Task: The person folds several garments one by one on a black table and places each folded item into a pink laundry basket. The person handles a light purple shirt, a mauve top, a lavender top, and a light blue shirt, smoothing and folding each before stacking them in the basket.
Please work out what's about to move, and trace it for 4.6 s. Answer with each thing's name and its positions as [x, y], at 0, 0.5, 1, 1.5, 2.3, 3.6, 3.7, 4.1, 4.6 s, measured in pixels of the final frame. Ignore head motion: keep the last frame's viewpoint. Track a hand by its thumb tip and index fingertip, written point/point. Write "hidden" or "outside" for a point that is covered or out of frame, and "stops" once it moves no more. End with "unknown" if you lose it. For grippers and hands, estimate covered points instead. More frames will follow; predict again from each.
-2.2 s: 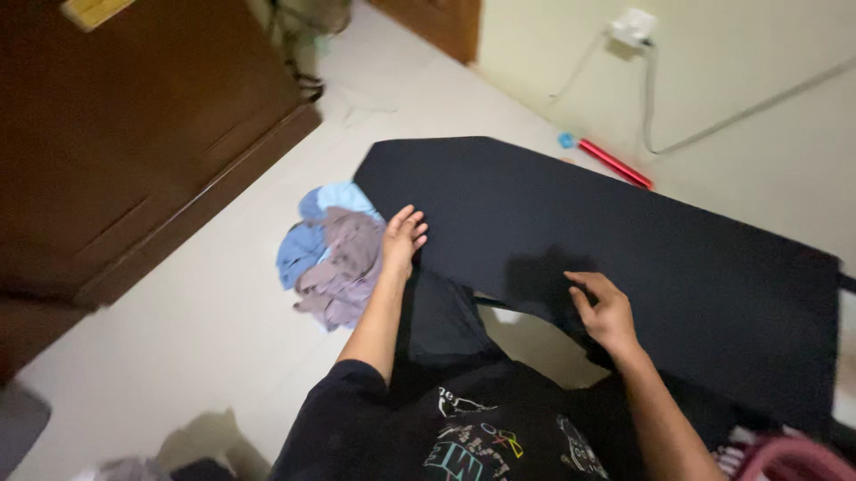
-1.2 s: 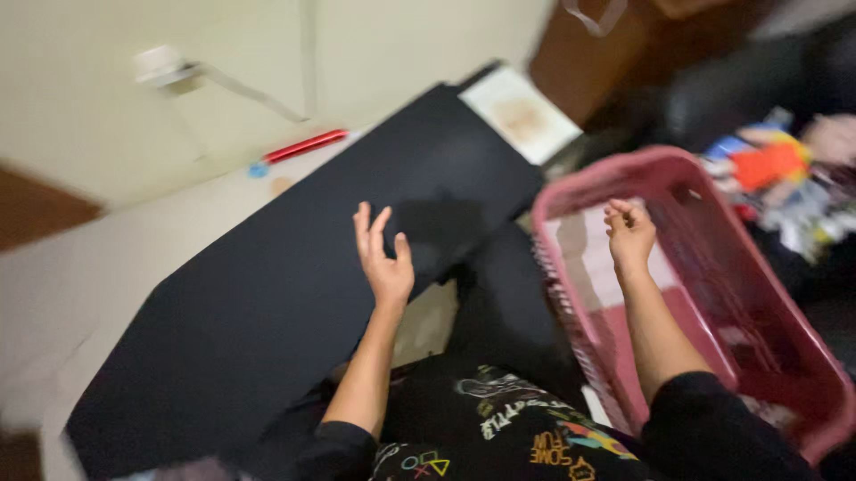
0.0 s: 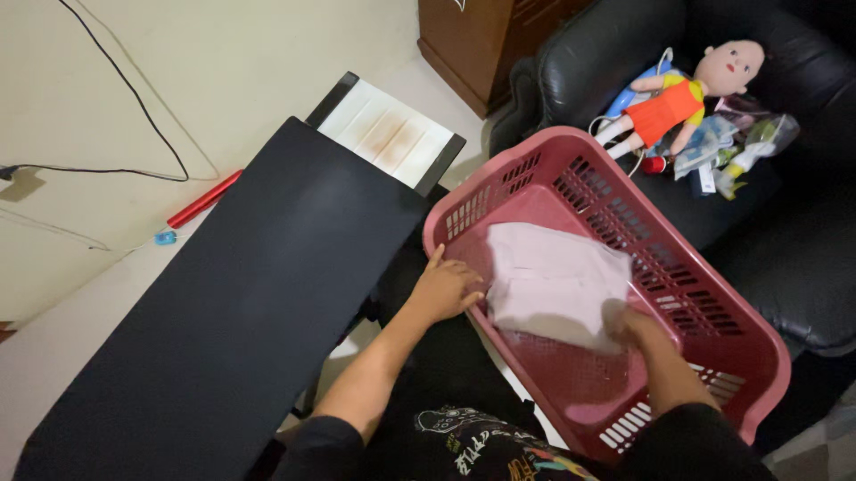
folded pale lilac buttoned shirt: [556, 285] [580, 286] [575, 284] [526, 270] [566, 291] [519, 260] [522, 261] [473, 288] [473, 288]
left hand: [477, 299]/[477, 282] [478, 295]/[479, 278] [476, 297]/[476, 280] [477, 294]/[479, 279] [480, 292]/[481, 280] [480, 288]/[475, 280] [483, 289]/[476, 280] [444, 254]/[425, 215] [257, 321]/[203, 311]
right hand: [608, 308]/[617, 305] [523, 298]/[498, 289] [516, 305]/[502, 300] [551, 228]/[572, 207] [548, 291]/[522, 269] [546, 235]/[555, 214] [541, 254]/[547, 229] [499, 221]/[512, 188] [338, 292]/[316, 261]

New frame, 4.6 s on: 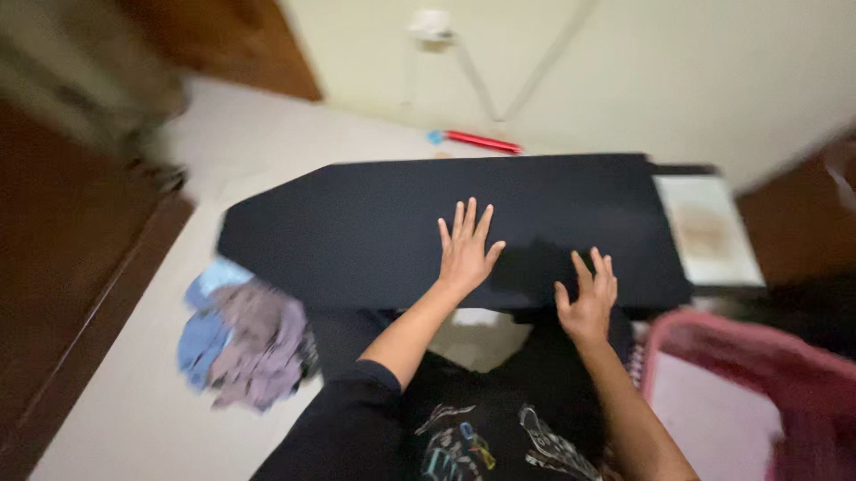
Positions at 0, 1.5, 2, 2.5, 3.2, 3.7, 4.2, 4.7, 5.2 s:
mauve top with straps: [249, 325] [191, 325] [316, 201] [417, 229] [431, 232] [450, 239] [458, 209] [475, 164] [479, 252]
left hand: [502, 245]/[488, 206] [152, 307]/[149, 300] [429, 242]/[427, 204] [355, 235]/[331, 210] [405, 241]/[409, 219] [423, 213]/[413, 207] [347, 169]/[359, 157] [303, 191]/[318, 165] [371, 235]/[363, 232]
right hand: [557, 285]/[576, 254] [378, 288]/[366, 270] [445, 188]/[428, 187] [540, 235]/[528, 242] [481, 250]/[484, 238] [519, 241]/[522, 239] [620, 184]/[615, 170] [666, 182]/[648, 173] [583, 225]/[589, 207]

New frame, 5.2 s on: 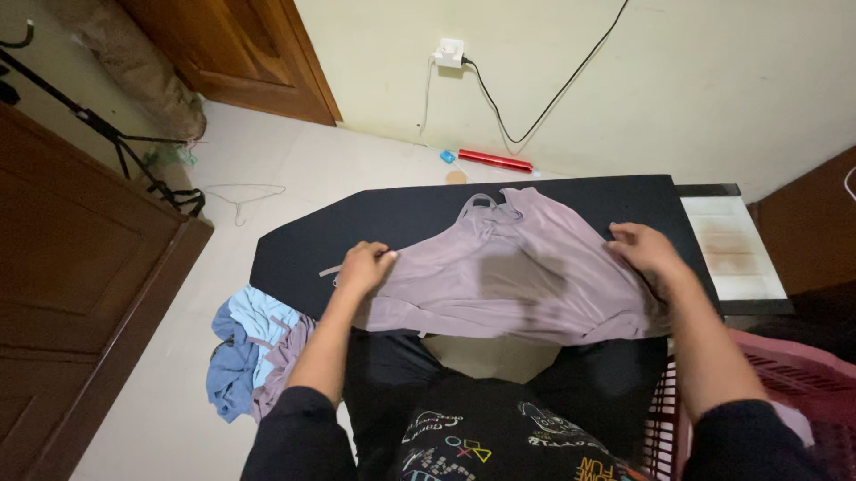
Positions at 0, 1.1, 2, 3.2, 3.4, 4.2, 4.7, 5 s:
mauve top with straps: [506, 274] [477, 243] [498, 256] [479, 203] [487, 213] [477, 256] [473, 245] [481, 242]
left hand: [396, 255]/[388, 251] [335, 195]/[334, 189] [388, 192]/[384, 192] [329, 230]/[330, 216] [329, 245]/[319, 224] [311, 298]/[295, 294] [325, 275]/[307, 264] [463, 272]/[444, 244]
right hand: [608, 247]/[614, 228] [606, 133]/[611, 132] [577, 177]/[581, 183] [678, 216]/[671, 206] [669, 248]/[663, 243] [664, 304]/[668, 303] [633, 264]/[635, 257] [533, 258]/[534, 244]

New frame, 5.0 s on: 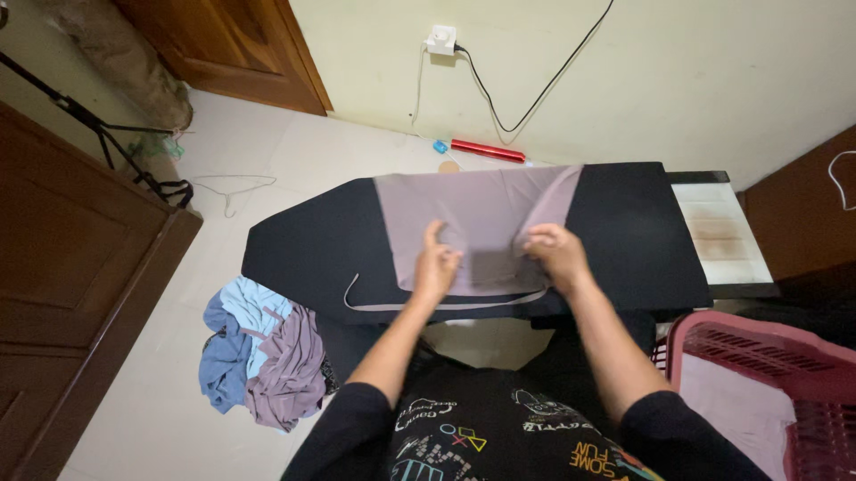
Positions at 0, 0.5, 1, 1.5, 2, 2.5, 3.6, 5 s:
mauve top with straps: [475, 230] [476, 221] [477, 219] [484, 170] [490, 129] [484, 101] [488, 252] [492, 226]
left hand: [456, 260]/[438, 232] [486, 253]/[477, 231] [476, 256]/[475, 234] [406, 217]/[403, 199] [395, 111]/[400, 98] [383, 67]/[391, 48] [406, 295]/[410, 292] [429, 254]/[429, 258]
right hand: [527, 246]/[528, 232] [496, 252]/[493, 238] [499, 242]/[495, 237] [575, 109]/[572, 103] [591, 80]/[591, 75] [604, 41]/[603, 38] [590, 301]/[589, 300] [556, 254]/[558, 247]

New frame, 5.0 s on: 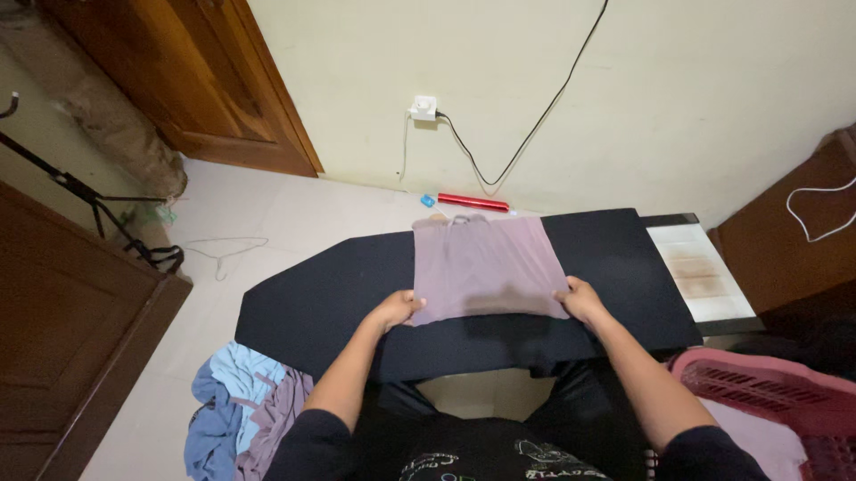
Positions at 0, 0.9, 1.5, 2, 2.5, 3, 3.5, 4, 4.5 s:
mauve top with straps: [487, 270] [493, 323] [495, 288] [487, 279] [476, 286] [500, 305] [648, 401] outside outside
left hand: [427, 301]/[427, 305] [438, 405]/[441, 390] [418, 257]/[418, 251] [473, 288]/[462, 263] [433, 305]/[401, 293] [441, 307]/[447, 311] [566, 369]/[581, 374] outside outside
right hand: [551, 294]/[552, 286] [570, 375]/[586, 331] [566, 239]/[567, 215] [512, 278]/[517, 256] [522, 291]/[554, 275] [555, 300]/[546, 302] [722, 423]/[703, 416] outside outside

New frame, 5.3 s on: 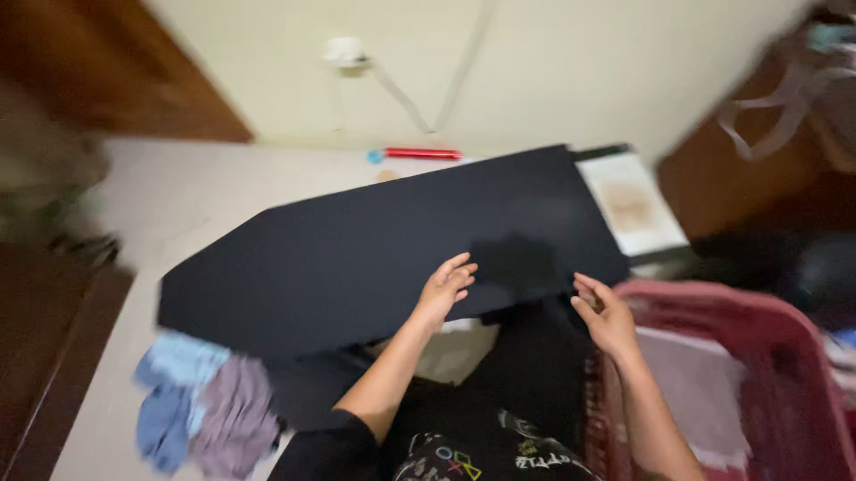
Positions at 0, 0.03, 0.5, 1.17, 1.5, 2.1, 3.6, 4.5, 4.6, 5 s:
lavender top with straps: [234, 417] [234, 417] [234, 417] [247, 383] [235, 383] [270, 304] [421, 266] [441, 254] [438, 256] [418, 257]
left hand: [463, 269]/[467, 255] [451, 269]/[455, 255] [278, 303]/[278, 291] [259, 385]/[224, 384] [204, 387]/[198, 389] [347, 275]/[329, 250] [335, 250]/[328, 247] [299, 236]/[306, 247] [295, 233]/[303, 237] [203, 262]/[219, 228]
right hand: [574, 299]/[578, 275] [563, 297]/[564, 273] [447, 292]/[436, 272] [404, 316]/[391, 302] [388, 319]/[374, 304] [348, 305]/[343, 291] [511, 209]/[507, 198] [487, 229]/[486, 209] [480, 238]/[479, 220] [539, 193]/[538, 194]

